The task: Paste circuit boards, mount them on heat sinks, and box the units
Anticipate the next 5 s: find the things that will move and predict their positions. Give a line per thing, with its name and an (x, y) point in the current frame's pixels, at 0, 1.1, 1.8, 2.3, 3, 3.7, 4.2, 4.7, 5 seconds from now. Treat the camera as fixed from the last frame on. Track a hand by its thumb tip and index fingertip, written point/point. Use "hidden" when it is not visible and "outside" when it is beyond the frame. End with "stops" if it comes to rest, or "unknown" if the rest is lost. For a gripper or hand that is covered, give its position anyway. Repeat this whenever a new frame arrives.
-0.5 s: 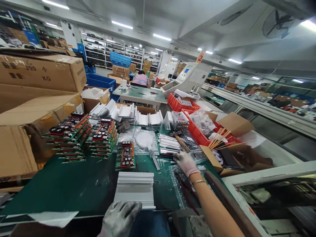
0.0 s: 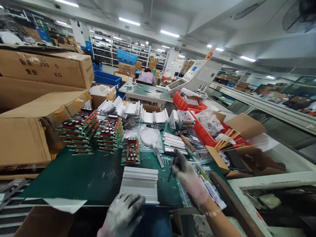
green circuit board: (131, 150) (131, 150) (131, 150) (131, 150) (132, 149) (130, 148) (132, 145) (127, 133) (132, 137)
metal paste spatula: (159, 158) (159, 158) (159, 158) (159, 158) (159, 158) (153, 137) (151, 127) (160, 129) (159, 141)
thin metal strip: (172, 170) (173, 202) (147, 198) hidden hidden hidden hidden hidden hidden
left hand: (140, 208)/(145, 200) (142, 201)/(145, 200) (132, 201)/(137, 196) (140, 205)/(141, 201) (127, 163)/(134, 155) (127, 164)/(132, 155) (125, 157)/(128, 151) (127, 144)/(122, 142) (132, 150)/(128, 149)
right hand: (173, 165)/(170, 159) (192, 207)/(187, 206) (166, 205)/(159, 198) (160, 201)/(159, 199) (169, 174)/(166, 174) (155, 144)/(151, 143) (149, 125)/(150, 126) (161, 124)/(159, 130) (160, 140)/(158, 140)

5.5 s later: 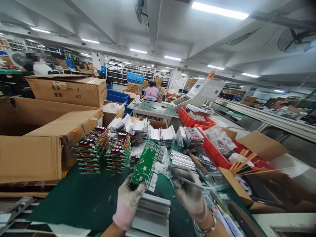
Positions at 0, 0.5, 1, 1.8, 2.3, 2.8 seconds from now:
green circuit board: (148, 164) (149, 168) (146, 167) (145, 172) (127, 169) (152, 208)
metal paste spatula: (177, 176) (188, 161) (168, 215) (178, 171) (168, 177) (169, 178)
left hand: (146, 181)/(142, 177) (144, 185)/(140, 182) (143, 182)/(139, 177) (142, 187)/(138, 183) (122, 184)/(117, 179) (123, 213)/(138, 212)
right hand: (174, 177)/(170, 175) (183, 158)/(180, 156) (165, 218)/(160, 208) (176, 166)/(172, 164) (167, 181)/(161, 173) (172, 203)/(163, 184)

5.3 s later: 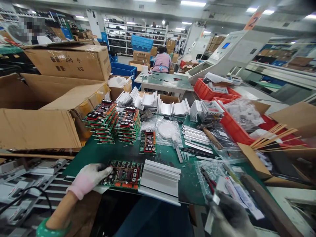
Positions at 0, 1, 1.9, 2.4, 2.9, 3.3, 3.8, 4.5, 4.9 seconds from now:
aluminum heat sink: (160, 182) (170, 179) (166, 176) (167, 176) (160, 175) stops
green circuit board: (123, 175) (137, 177) (144, 178) (144, 176) (143, 175) (143, 176) (143, 176) (147, 177) (147, 177)
red-handled pliers: (210, 182) (210, 182) (210, 182) (210, 182) (210, 182) (227, 186) outside (190, 201) (208, 219)
thin metal strip: hidden (182, 204) (175, 203) (171, 202) (201, 184) stops
left hand: (113, 166)/(106, 178) (123, 172)/(120, 165) (131, 186)/(127, 175) (134, 183)/(128, 177) (130, 182)/(127, 170) (130, 182)/(130, 171) (132, 182)/(128, 174) (133, 182)/(130, 175) (132, 182)/(129, 176)

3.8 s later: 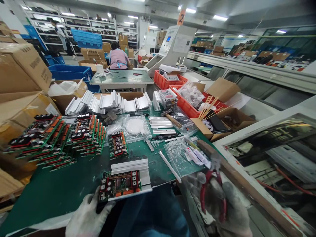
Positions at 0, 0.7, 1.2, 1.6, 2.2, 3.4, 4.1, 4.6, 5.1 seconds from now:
green circuit board: (120, 185) (124, 183) (124, 183) (124, 184) (125, 183) (128, 184) stops
red-handled pliers: (213, 186) (162, 186) (181, 192) (158, 202) (186, 162) (184, 163) (183, 176) (182, 190) (165, 199)
left hand: (106, 198)/(102, 192) (108, 197)/(105, 191) (107, 198)/(105, 193) (107, 199)/(104, 193) (105, 199)/(103, 191) (107, 201)/(109, 200) (105, 201)/(108, 193) (106, 200)/(109, 192) (106, 201)/(109, 200)
right hand: (222, 180)/(195, 176) (158, 199)/(156, 203) (169, 201)/(164, 193) (159, 208)/(154, 204) (187, 168)/(185, 162) (155, 192)/(152, 184) unknown

